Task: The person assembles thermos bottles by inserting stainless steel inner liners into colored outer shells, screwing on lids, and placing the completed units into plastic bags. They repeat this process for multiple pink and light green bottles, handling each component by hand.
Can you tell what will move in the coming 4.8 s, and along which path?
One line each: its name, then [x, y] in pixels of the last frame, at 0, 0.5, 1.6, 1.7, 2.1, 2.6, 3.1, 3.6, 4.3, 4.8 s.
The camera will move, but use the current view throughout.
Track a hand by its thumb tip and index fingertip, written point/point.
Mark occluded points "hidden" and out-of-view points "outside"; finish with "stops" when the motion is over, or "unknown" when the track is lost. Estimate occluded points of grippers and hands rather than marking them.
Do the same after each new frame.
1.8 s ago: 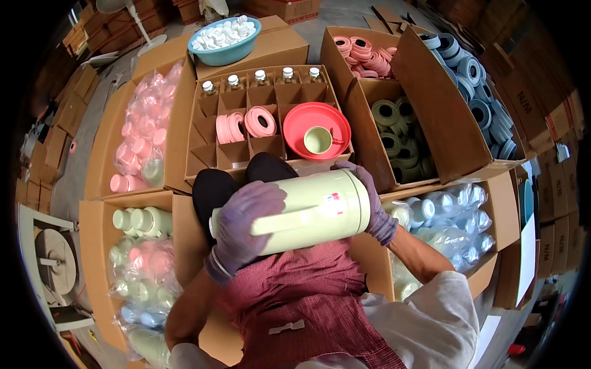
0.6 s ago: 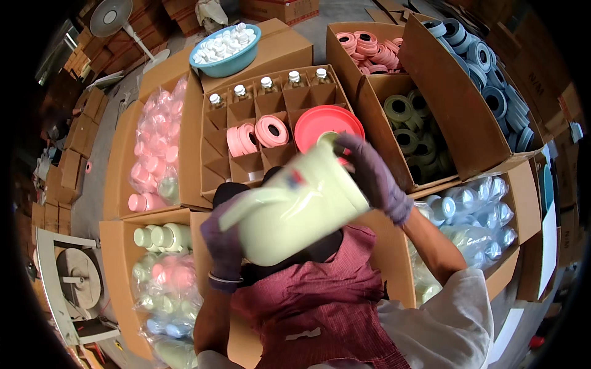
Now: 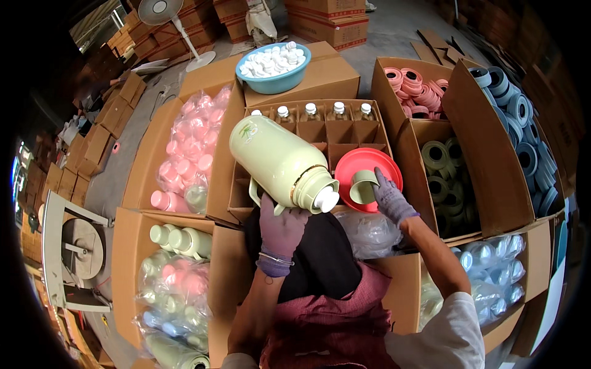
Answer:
light green thermos: [277, 161] [285, 174] [219, 176] [229, 213] [255, 245] [266, 238] [267, 277] [246, 232] stops
light green cup lid: [364, 187] [349, 230] [258, 259] [258, 256] [259, 240] [261, 219] [263, 198] [300, 227] stops
red two-pronged wrench: [383, 201] [383, 201] [367, 188] [371, 187] [331, 201] [337, 192] [386, 172] [380, 183] stops
clear plastic bag: hidden hidden hidden hidden hidden hidden hidden [168, 183] [154, 157] [240, 168]
left hand: [274, 196]/[283, 180] [307, 223]/[279, 201] [227, 224]/[215, 210] [217, 242]/[210, 227] [216, 234]/[222, 234] [220, 229]/[221, 222] [287, 253]/[287, 236] [176, 183]/[159, 187] [175, 127]/[181, 124] [253, 189]/[250, 175]
right hand: [378, 194]/[374, 186] [347, 245]/[363, 213] [364, 185]/[369, 175] [376, 187]/[378, 177] [319, 211]/[322, 204] [322, 207]/[327, 213] [385, 175]/[388, 171] [357, 199]/[355, 188] [234, 176]/[232, 147] [285, 136]/[277, 153]

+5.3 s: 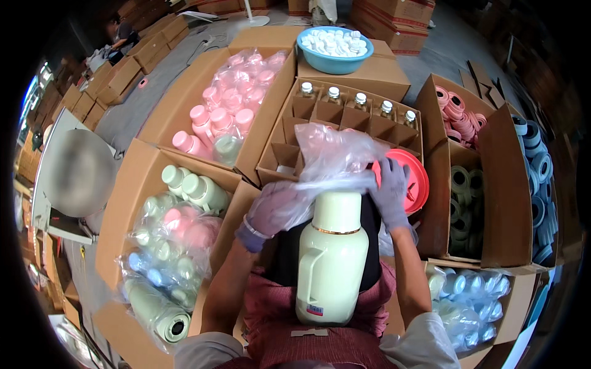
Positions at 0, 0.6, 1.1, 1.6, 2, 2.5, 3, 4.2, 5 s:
light green thermos: [331, 268] [336, 255] [248, 193] [211, 129] [203, 146] [202, 141] stops
light green cup lid: [337, 210] [341, 209] [188, 174] [209, 111] [198, 141] stops
clear plastic bag: [332, 166] [325, 258] [230, 191] [204, 126] [201, 143] stops
pink thermos shell: [196, 149] [196, 149] [196, 149] [196, 149] [196, 149] [187, 143] [241, 106] [330, 200] [330, 200]
pink cup lid: [182, 140] [182, 140] [182, 140] [182, 140] [182, 140] [182, 135] [219, 159] [395, 181] [395, 181]
silver inner liner: [360, 102] [360, 102] [360, 102] [360, 102] [360, 102] [360, 102] [360, 102] [360, 102] [373, 98]
left hand: [294, 207]/[301, 198] [305, 233]/[298, 244] [227, 232]/[225, 225] [217, 146]/[212, 147] [211, 145]/[212, 138] [194, 135]/[175, 136] [230, 177]/[209, 152] [306, 153]/[296, 136] [313, 148]/[298, 130]
right hand: [370, 179]/[377, 164] [348, 277]/[354, 252] [286, 187]/[287, 182] [238, 146]/[234, 121] [234, 149]/[231, 131] [232, 150]/[231, 136] [299, 83]/[281, 82] [364, 125]/[370, 112] [410, 92]/[410, 94]

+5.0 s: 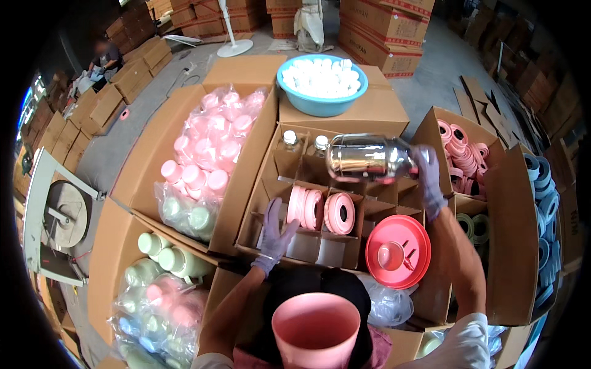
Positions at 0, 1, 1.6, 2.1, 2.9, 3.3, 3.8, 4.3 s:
pink thermos shell: [315, 332] [267, 353] [305, 325] [299, 313] [315, 341] stops
silver inner liner: [369, 159] [308, 353] [370, 312] [360, 321] [322, 336] [317, 335] stops
pink thermos base cap: [340, 213] [340, 213] [340, 213] [340, 213] [345, 201] [327, 209] [309, 242] [313, 289]
left hand: [296, 223]/[278, 201] [247, 344]/[246, 328] [286, 313]/[291, 296] [276, 299]/[278, 286] [337, 316]/[342, 295] [300, 223]/[324, 210] [299, 253]/[303, 238] [298, 319]/[307, 283]
right hand: [415, 149]/[414, 148] outside/[321, 368] outside/[408, 368] outside/[366, 350] [324, 219]/[343, 197] [351, 220]/[360, 188] [331, 265]/[342, 238] [346, 287]/[336, 282]

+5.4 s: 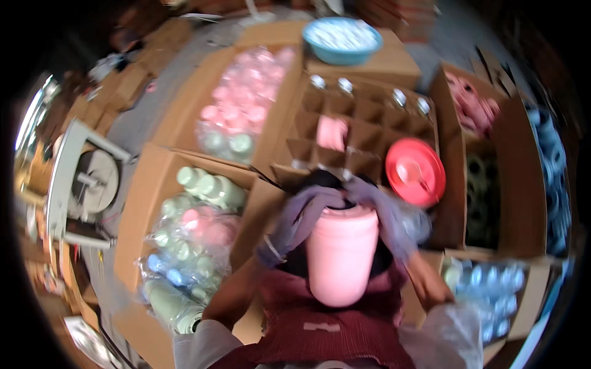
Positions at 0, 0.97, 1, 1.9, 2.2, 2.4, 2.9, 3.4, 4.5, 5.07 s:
pink thermos shell: [342, 256] [376, 266] [377, 259] [367, 253] [379, 237] [377, 253] [384, 232] [340, 191] [356, 141] [344, 146]
pink cup lid: [407, 170] [407, 170] [407, 170] [407, 170] [407, 170] [407, 170] [407, 170] [412, 172] [399, 211] [388, 213]
pink thermos base cap: [345, 210] [434, 282] [436, 278] [456, 262] [444, 262] [464, 267] [450, 252] [384, 150] hidden hidden
left hand: [333, 215]/[341, 197] [356, 253]/[361, 241] [357, 256]/[365, 244] [344, 233]/[347, 226] [382, 251]/[390, 244] [356, 228]/[352, 222] [369, 228]/[376, 220] [300, 187]/[301, 180] [365, 196]/[349, 172] [357, 202]/[342, 177]
right hand: [366, 206]/[351, 198] [442, 229]/[413, 231] [442, 225]/[414, 229] [429, 241]/[432, 206] [427, 228]/[421, 215] [440, 254]/[437, 214] [420, 237]/[428, 207] [422, 177]/[423, 159] [388, 230]/[408, 209] [375, 232]/[396, 205]

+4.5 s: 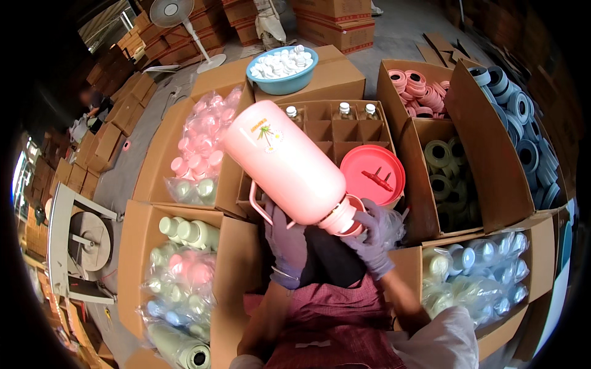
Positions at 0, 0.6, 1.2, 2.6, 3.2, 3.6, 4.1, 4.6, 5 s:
pink thermos shell: [286, 164] [270, 172] [235, 162] [259, 231] [296, 275] [296, 275] [296, 275] [296, 275] [317, 273]
pink cup lid: [351, 217] [334, 222] [278, 239] hidden [285, 221] [285, 221] [285, 221] [285, 221] [306, 221]
pink thermos base cap: hidden hidden [212, 102] [305, 241] hidden hidden hidden hidden hidden
clear plastic bag: hidden hidden hidden hidden [342, 214] [342, 214] [330, 183] [277, 211] [313, 257]
left hand: [307, 212]/[285, 194] [295, 220]/[276, 200] [236, 206]/[229, 194] [207, 201]/[215, 196] [303, 346]/[321, 322] [339, 262]/[351, 249] [312, 181]/[319, 181] [261, 278]/[250, 255] [291, 341]/[296, 334]
right hand: [341, 238]/[355, 213] [323, 243]/[334, 213] [358, 181]/[359, 179] [355, 189]/[353, 198] [343, 190]/[342, 183] [409, 227]/[417, 218] [347, 172]/[340, 168] [348, 238]/[343, 235] [354, 301]/[349, 292]

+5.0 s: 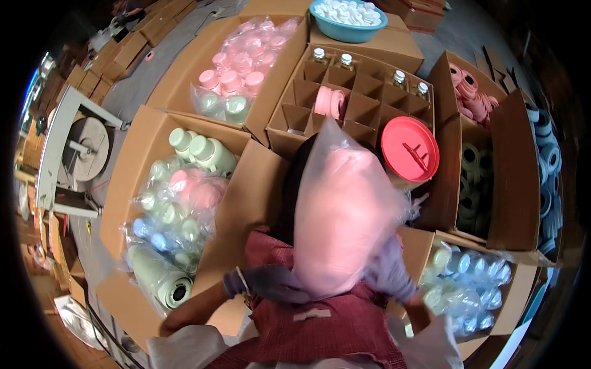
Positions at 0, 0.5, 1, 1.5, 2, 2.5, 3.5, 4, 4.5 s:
pink thermos shell: [344, 226] [284, 236] [196, 166] [219, 164] stops
pink cup lid: [351, 168] [249, 184] [158, 171] [211, 158] stops
clear plastic bag: [344, 208] [273, 225] [194, 167] [219, 162] stops
light green cup lid: [200, 147] [200, 147] [197, 146] [193, 146] [171, 116] [414, 140] [407, 154] stops
light green thermos shell: [219, 159] [219, 159] [219, 159] [219, 159] [219, 159] [207, 150] [325, 210] stops
silver inner liner: [398, 80] [398, 80] [398, 80] [398, 80] [398, 80] [398, 80] [398, 80] [391, 83] [398, 62]
left hand: [294, 295]/[300, 288] [250, 234]/[257, 227] [199, 186]/[204, 185] [194, 146]/[192, 151] [179, 117]/[160, 114] [212, 144]/[197, 141] [314, 116]/[313, 105] [311, 137]/[302, 114] [319, 124]/[306, 101]
right hand: [364, 266]/[363, 255] [348, 278]/[353, 274] [260, 140]/[255, 131] [288, 168]/[284, 162] [284, 163]/[283, 153] [409, 151]/[414, 137] [373, 160]/[373, 160] [387, 84]/[395, 75] [425, 56]/[430, 52]

